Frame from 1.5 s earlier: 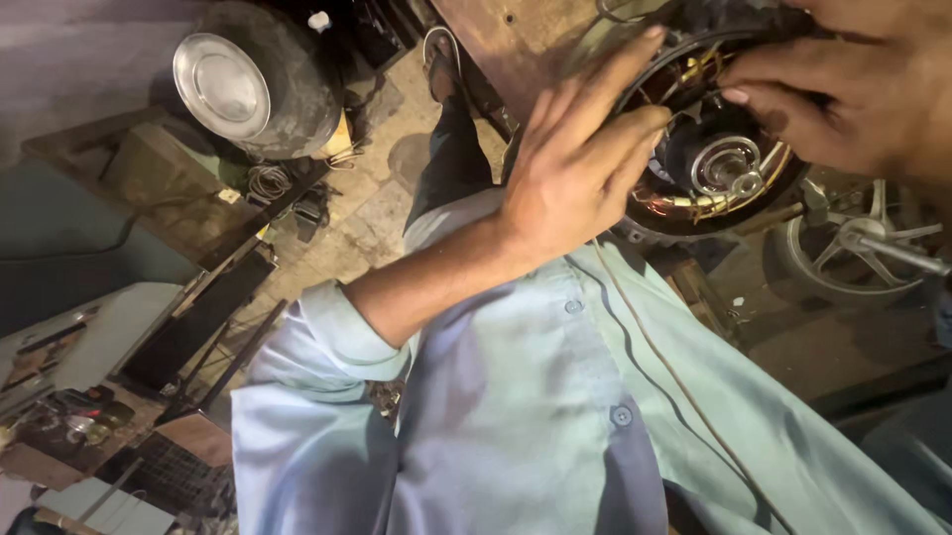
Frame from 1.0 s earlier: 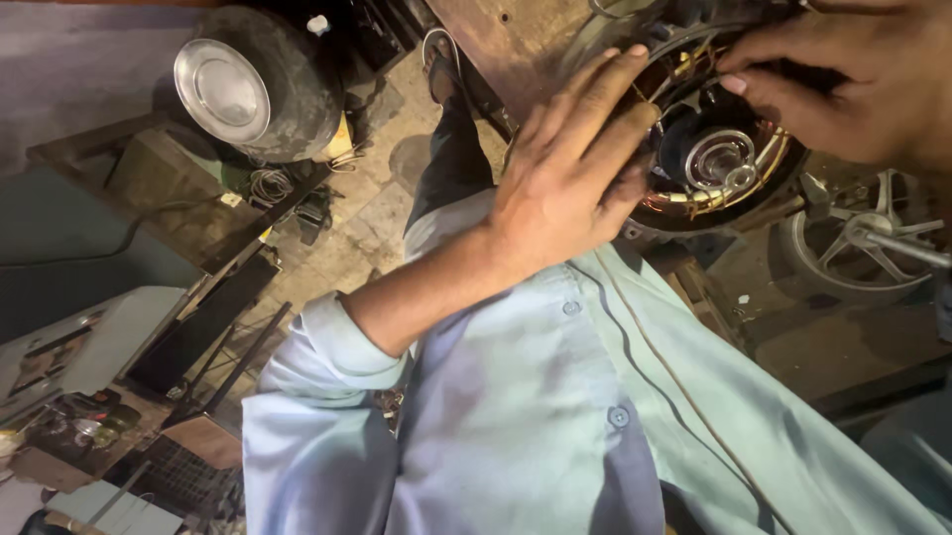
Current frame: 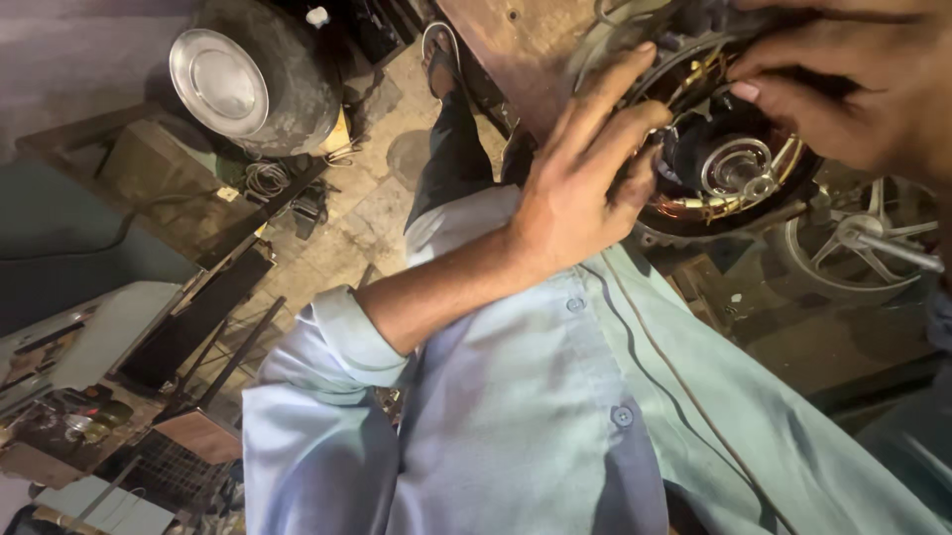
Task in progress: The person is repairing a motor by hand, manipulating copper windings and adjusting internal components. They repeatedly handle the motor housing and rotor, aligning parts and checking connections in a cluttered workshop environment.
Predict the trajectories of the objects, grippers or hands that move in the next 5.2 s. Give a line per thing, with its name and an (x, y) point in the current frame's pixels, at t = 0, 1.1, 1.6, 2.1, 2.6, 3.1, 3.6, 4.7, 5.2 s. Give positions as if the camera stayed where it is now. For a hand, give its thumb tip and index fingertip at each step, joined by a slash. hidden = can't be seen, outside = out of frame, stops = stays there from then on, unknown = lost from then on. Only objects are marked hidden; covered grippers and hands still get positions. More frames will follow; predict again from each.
open electric motor with copper windings: (714, 131) (719, 146) (713, 154) (708, 153) (710, 147) (721, 133) (717, 143) (727, 141) (725, 151)
left hand: (648, 151)/(659, 111) (646, 171)/(667, 131) (649, 162)/(679, 120) (664, 147)/(678, 115) (665, 147)/(671, 119) (648, 174)/(683, 120) (659, 140)/(692, 104) (681, 103)/(723, 73) (672, 141)/(684, 120)
right hand: (743, 86)/(754, 62) (747, 108)/(755, 84) (736, 122)/(739, 100) (744, 122)/(744, 104) (755, 121)/(755, 97) (756, 112)/(763, 88) (754, 115)/(761, 97) (757, 117)/(756, 105) (759, 120)/(759, 106)

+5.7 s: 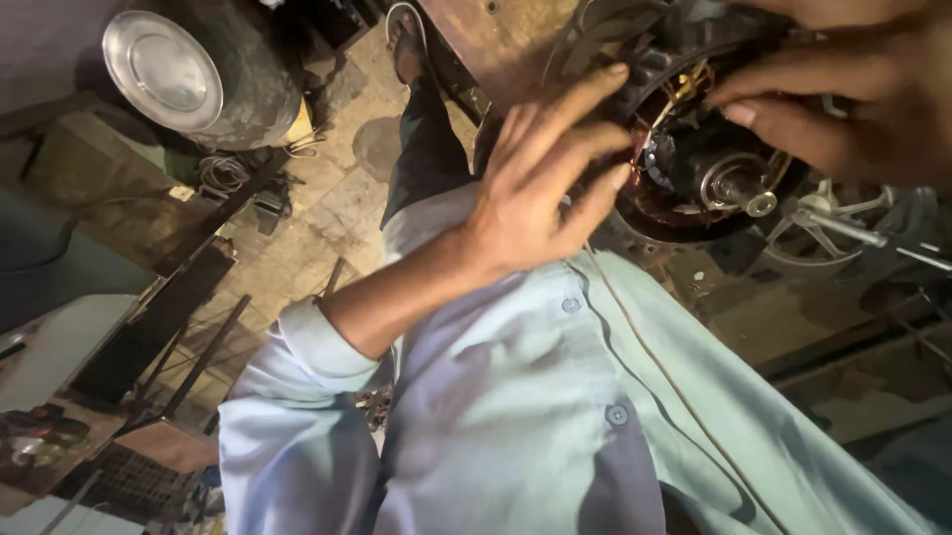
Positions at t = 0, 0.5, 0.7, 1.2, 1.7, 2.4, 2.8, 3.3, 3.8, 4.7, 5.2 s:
open electric motor with copper windings: (705, 137) (707, 139) (703, 132) (708, 130) (705, 122) (697, 119) (697, 115) (719, 101) stops
left hand: (626, 172)/(622, 131) (646, 191)/(660, 64) (653, 172)/(649, 39) (662, 161)/(653, 44) (653, 147)/(639, 37) (657, 131)/(648, 120) (654, 117)/(638, 101) (657, 108)/(649, 88) (667, 111)/(654, 94) (655, 124)/(664, 66) (659, 109)/(665, 67)
right hand: (742, 114)/(723, 91) (717, 136)/(677, 108) (715, 117)/(684, 99) (724, 120)/(697, 106) (742, 119)/(697, 89) (718, 106)/(707, 93) (744, 87)/(728, 57) (757, 86)/(743, 61) (784, 78)/(755, 58) (770, 77)/(751, 55) (761, 79)/(754, 56)

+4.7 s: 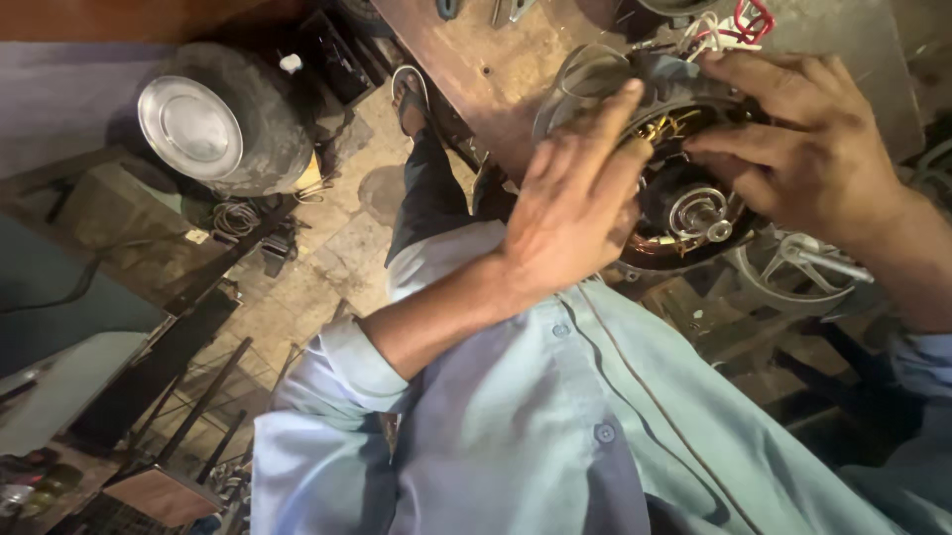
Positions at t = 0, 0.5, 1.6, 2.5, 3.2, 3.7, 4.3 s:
open electric motor with copper windings: (678, 169) (679, 173) (674, 174) (667, 174) (673, 176) (672, 183) (673, 189)
left hand: (625, 188)/(632, 143) (628, 177)/(632, 145) (624, 179)/(631, 149) (637, 178)/(630, 153) (633, 189)/(646, 167) (630, 200)/(637, 181) (641, 204)/(641, 191)
right hand: (716, 157)/(700, 140) (709, 158)/(702, 141) (685, 146)/(699, 131) (701, 156)/(695, 135) (708, 165)/(703, 141) (713, 174)/(708, 147) (701, 184)/(694, 158)

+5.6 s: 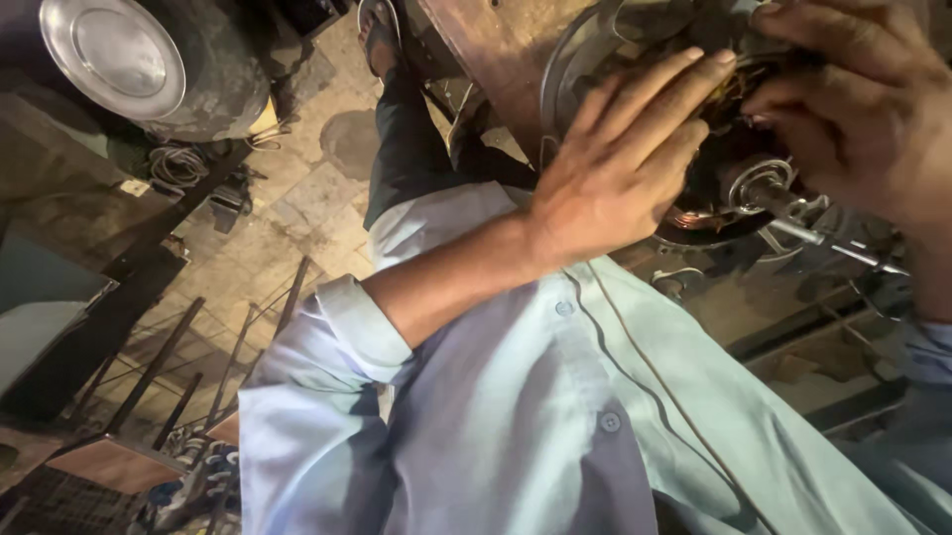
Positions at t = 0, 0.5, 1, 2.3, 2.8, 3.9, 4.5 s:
open electric motor with copper windings: (720, 134) (724, 123) (736, 97) (712, 101) (696, 102) (676, 109) (672, 110)
left hand: (673, 151)/(684, 134) (675, 149)/(668, 125) (685, 138)/(698, 110) (704, 172)/(697, 164) (703, 167)/(696, 162) (708, 193)/(700, 155) (653, 222)/(662, 165)
right hand: (766, 115)/(764, 95) (769, 113)/(769, 82) (771, 100)/(774, 68) (760, 151)/(773, 124) (768, 153)/(774, 119) (809, 120)/(786, 116) (765, 127)/(739, 106)

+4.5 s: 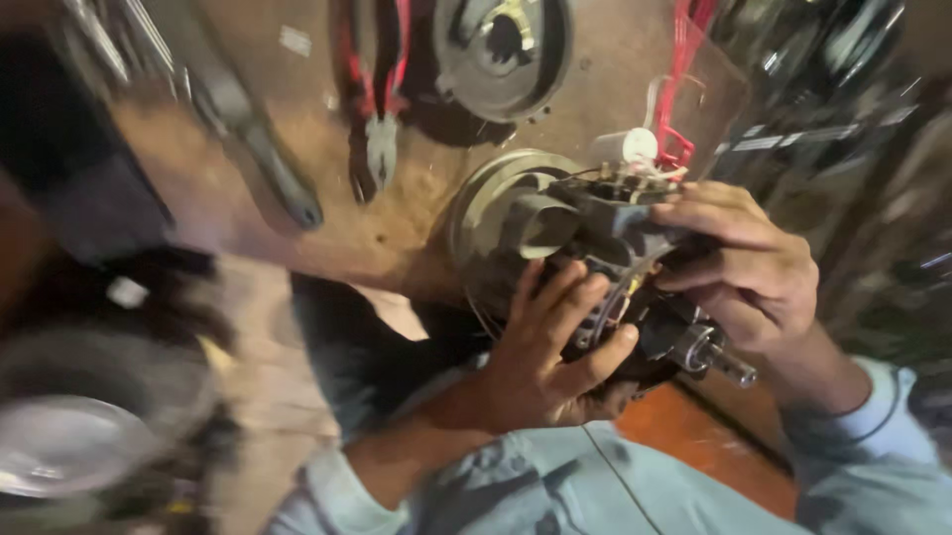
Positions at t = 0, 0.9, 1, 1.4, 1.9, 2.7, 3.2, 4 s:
open electric motor with copper windings: (617, 279) (599, 267) (602, 268) (593, 264) (596, 268) (598, 311) (599, 263) (609, 244)
left hand: (625, 389)/(624, 340) (577, 346)/(605, 317) (576, 343)/(600, 323) (581, 343)/(600, 320) (565, 364)/(607, 327) (558, 415)/(593, 369) (575, 391)/(595, 350) (584, 352)/(606, 326)
right hand: (708, 296)/(681, 278) (647, 304)/(635, 299) (652, 304)/(640, 304) (655, 308)/(635, 312) (659, 308)/(638, 306) (618, 340)/(621, 322) (599, 309)/(603, 288) (599, 296)/(601, 275)

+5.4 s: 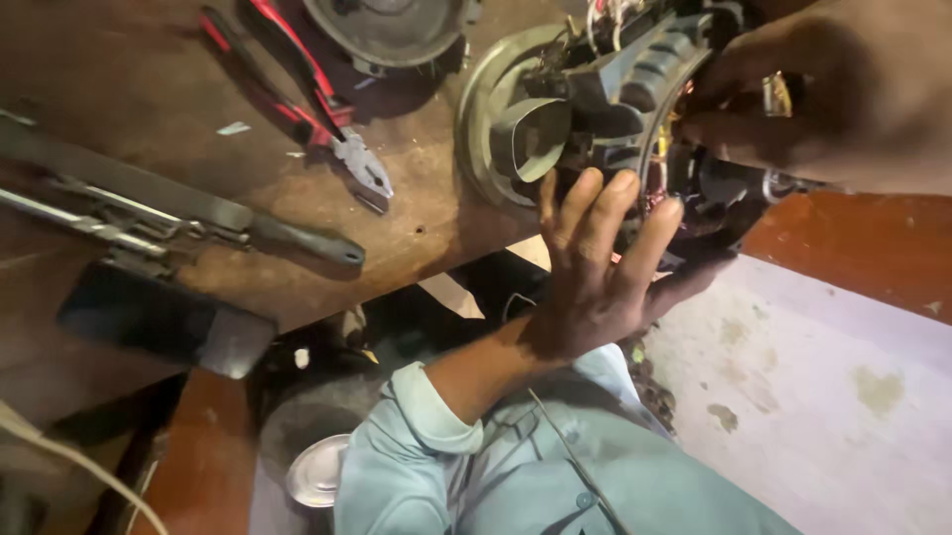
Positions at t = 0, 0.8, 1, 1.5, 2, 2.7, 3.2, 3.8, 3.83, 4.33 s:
open electric motor with copper windings: (643, 134) (790, 186) (799, 190) (791, 189) (743, 156) (715, 178) (779, 182) (793, 194) (785, 200) (750, 202)
left hand: (723, 267)/(660, 207) (738, 273)/(707, 186) (734, 275)/(726, 189) (767, 260)/(757, 224) (746, 242)/(735, 206) (724, 224)/(712, 199) (722, 235)/(722, 203) (722, 239)/(752, 201) (721, 229)/(752, 187) (694, 197)/(702, 179)
right hand: (711, 148)/(705, 123) (753, 165)/(739, 141) (756, 172)/(761, 132) (738, 169)/(742, 128) (717, 142)/(718, 106) (671, 160)/(673, 145) (813, 267)/(830, 250) (743, 245)/(720, 234) (740, 244)/(721, 234) (717, 253)/(712, 251)

